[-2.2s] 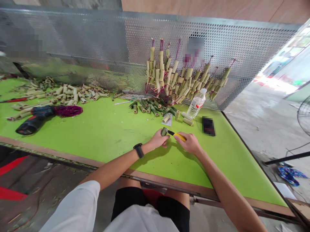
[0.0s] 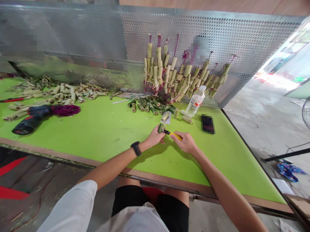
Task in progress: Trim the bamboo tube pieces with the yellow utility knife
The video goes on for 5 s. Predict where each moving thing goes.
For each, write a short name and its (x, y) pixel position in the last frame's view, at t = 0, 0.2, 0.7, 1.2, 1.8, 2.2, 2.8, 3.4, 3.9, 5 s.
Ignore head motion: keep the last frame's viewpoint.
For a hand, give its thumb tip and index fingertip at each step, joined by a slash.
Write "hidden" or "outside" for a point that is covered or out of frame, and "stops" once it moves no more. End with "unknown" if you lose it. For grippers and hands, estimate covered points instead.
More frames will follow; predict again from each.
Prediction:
left hand: (167, 134)/(165, 130) (167, 135)/(166, 131) (167, 135)/(165, 133) (168, 136)/(166, 132) (166, 129)/(162, 128) (168, 130)/(164, 128) (173, 133)/(165, 131) (173, 128)/(165, 131) (173, 129)/(164, 130) (175, 131)/(166, 133)
right hand: (170, 134)/(173, 141) (170, 135)/(174, 141) (173, 132)/(175, 136) (170, 135)/(173, 141) (173, 130)/(175, 134) (171, 134)/(175, 140) stops

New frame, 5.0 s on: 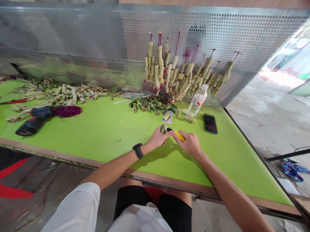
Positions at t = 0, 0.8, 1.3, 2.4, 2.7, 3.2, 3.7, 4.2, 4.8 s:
left hand: (177, 131)/(167, 133) (176, 132)/(168, 130) (176, 132)/(168, 132) (178, 139)/(168, 121) (176, 139)/(170, 121) (176, 134)/(168, 122) (175, 138)/(168, 120) (175, 138)/(168, 120) (176, 134)/(169, 122)
right hand: (173, 134)/(175, 138) (173, 133)/(176, 138) (172, 134)/(177, 141) (173, 139)/(179, 145) (172, 138)/(178, 144) (174, 134)/(176, 136) (173, 138)/(177, 144) (173, 139)/(179, 145) (173, 136)/(177, 140)

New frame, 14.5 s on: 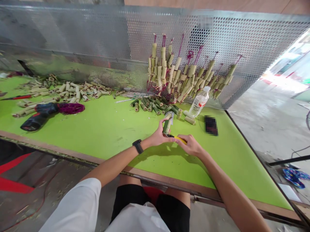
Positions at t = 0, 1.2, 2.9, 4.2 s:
yellow utility knife: (178, 138) (179, 134) (178, 139) (185, 130)
right hand: (173, 139)/(180, 145) (175, 136)/(182, 142) (173, 139)/(180, 146) (181, 130)/(185, 137)

